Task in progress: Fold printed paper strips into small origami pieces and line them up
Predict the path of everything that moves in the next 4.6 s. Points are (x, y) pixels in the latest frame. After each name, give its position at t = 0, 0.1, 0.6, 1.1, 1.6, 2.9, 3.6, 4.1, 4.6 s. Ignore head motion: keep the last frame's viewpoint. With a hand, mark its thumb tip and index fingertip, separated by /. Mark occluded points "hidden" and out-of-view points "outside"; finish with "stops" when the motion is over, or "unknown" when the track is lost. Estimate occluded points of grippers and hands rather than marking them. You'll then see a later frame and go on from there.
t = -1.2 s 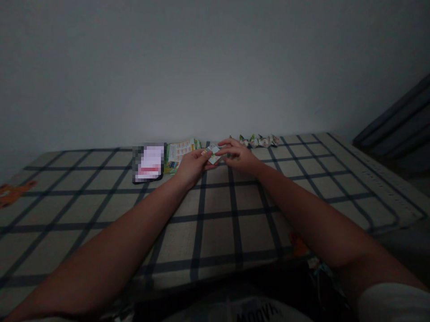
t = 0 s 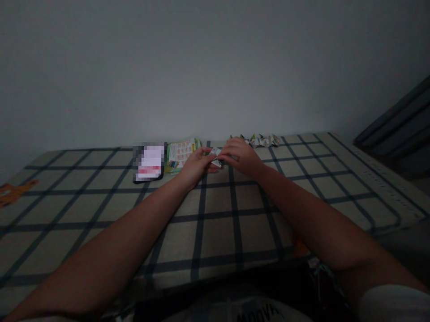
right hand: (218, 160)/(219, 160) (219, 158)/(219, 159) (218, 162)/(217, 161) (218, 159)/(220, 163) (221, 153)/(224, 157) (221, 154)/(224, 155) (221, 154)/(223, 153) (224, 148)/(224, 151) (224, 149)/(225, 152)

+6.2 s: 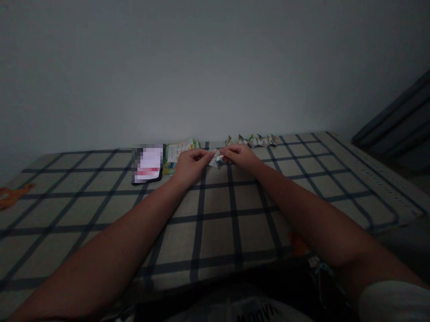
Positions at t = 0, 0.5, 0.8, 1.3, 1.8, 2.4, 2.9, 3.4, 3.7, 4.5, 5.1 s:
folded printed paper piece: (218, 159) (217, 158) (217, 158) (217, 157) (217, 156) (218, 164) (219, 158) (220, 155) (221, 154) (217, 150) (215, 152)
right hand: (219, 151)/(221, 159) (219, 150)/(221, 157) (219, 149)/(221, 158) (220, 151)/(222, 157) (222, 149)/(223, 156) (220, 156)/(225, 160) (218, 158)/(222, 163) (217, 158)/(217, 159) (218, 160)/(222, 161) (216, 161)/(222, 167) (219, 162)/(221, 168)

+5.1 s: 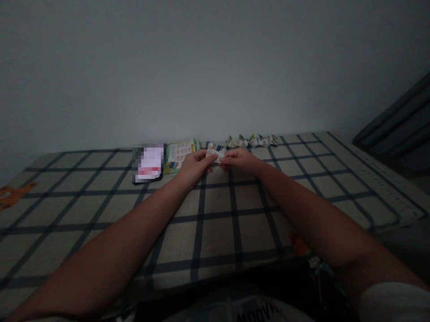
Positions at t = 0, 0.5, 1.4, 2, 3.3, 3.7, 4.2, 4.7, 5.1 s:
left hand: (218, 156)/(213, 162) (212, 153)/(207, 161) (217, 155)/(214, 158) (212, 150)/(211, 155) (212, 157)/(214, 151) (214, 157)/(214, 151) (214, 152)/(213, 150) (216, 153)/(212, 144) (217, 159)/(212, 155)
right hand: (219, 162)/(222, 168) (217, 163)/(221, 169) (221, 159)/(225, 165) (220, 154)/(224, 160) (223, 154)/(217, 153) (222, 154)/(218, 150) (221, 151)/(221, 152) (221, 151)/(218, 149) (220, 154)/(218, 153)

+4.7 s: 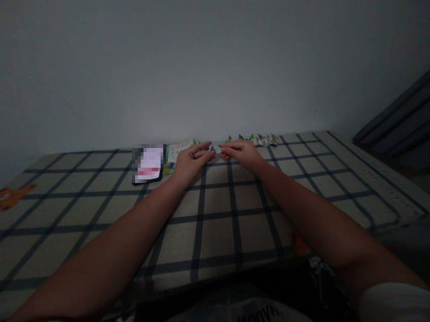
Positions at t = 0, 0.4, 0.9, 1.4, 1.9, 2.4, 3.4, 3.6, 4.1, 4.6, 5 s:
folded printed paper piece: (215, 150) (217, 159) (219, 163) (220, 157) (218, 157) (219, 157) (216, 155) (215, 155) (214, 152) (211, 149) (211, 148)
left hand: (215, 153)/(211, 144) (216, 159)/(212, 155) (218, 159)/(219, 159) (219, 160)/(219, 156) (218, 157)/(216, 154) (219, 157)/(218, 157) (216, 154)/(214, 157) (216, 153)/(214, 157) (214, 151)/(212, 156) stops
right hand: (220, 151)/(218, 149) (220, 154)/(217, 154) (223, 158)/(220, 158) (221, 151)/(219, 150) (219, 157)/(220, 159) (218, 158)/(225, 161) (219, 157)/(221, 162) stops

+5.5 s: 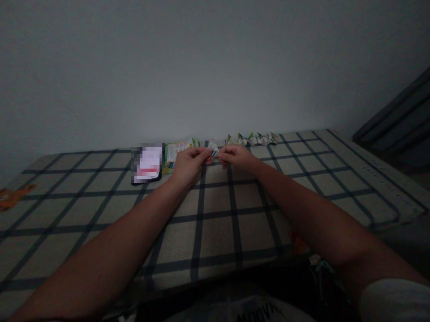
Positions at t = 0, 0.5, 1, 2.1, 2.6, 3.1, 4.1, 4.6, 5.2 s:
folded printed paper piece: (213, 149) (211, 148) (217, 153) (218, 157) (219, 157) (219, 153) (216, 150) (211, 155) (214, 157)
left hand: (214, 150)/(211, 152) (211, 148)/(210, 152) (216, 153)/(215, 157) (217, 157)/(215, 161) (218, 154)/(217, 159) (214, 154)/(216, 155) (213, 149)/(215, 150) (214, 154)/(216, 154) (214, 158)/(217, 153)
right hand: (216, 156)/(221, 161) (217, 155)/(225, 164) (216, 159)/(223, 165) (216, 154)/(225, 158) (220, 146)/(226, 157) (213, 159)/(217, 169) (217, 149)/(219, 155) (214, 155)/(214, 156) (213, 160)/(216, 158)

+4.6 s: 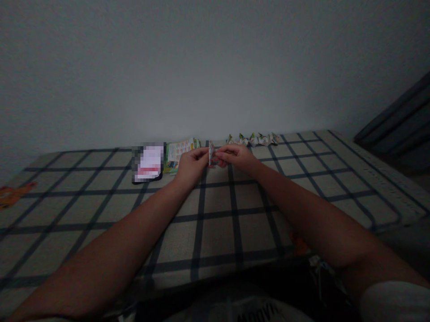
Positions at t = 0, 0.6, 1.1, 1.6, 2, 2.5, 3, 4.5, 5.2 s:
left hand: (215, 153)/(217, 154) (215, 158)/(218, 153) (220, 158)/(217, 148) (219, 157)/(218, 148) (219, 156)/(218, 149) (217, 155)/(218, 148) (213, 156)/(215, 148) (221, 157)/(219, 171) (221, 159)/(217, 170)

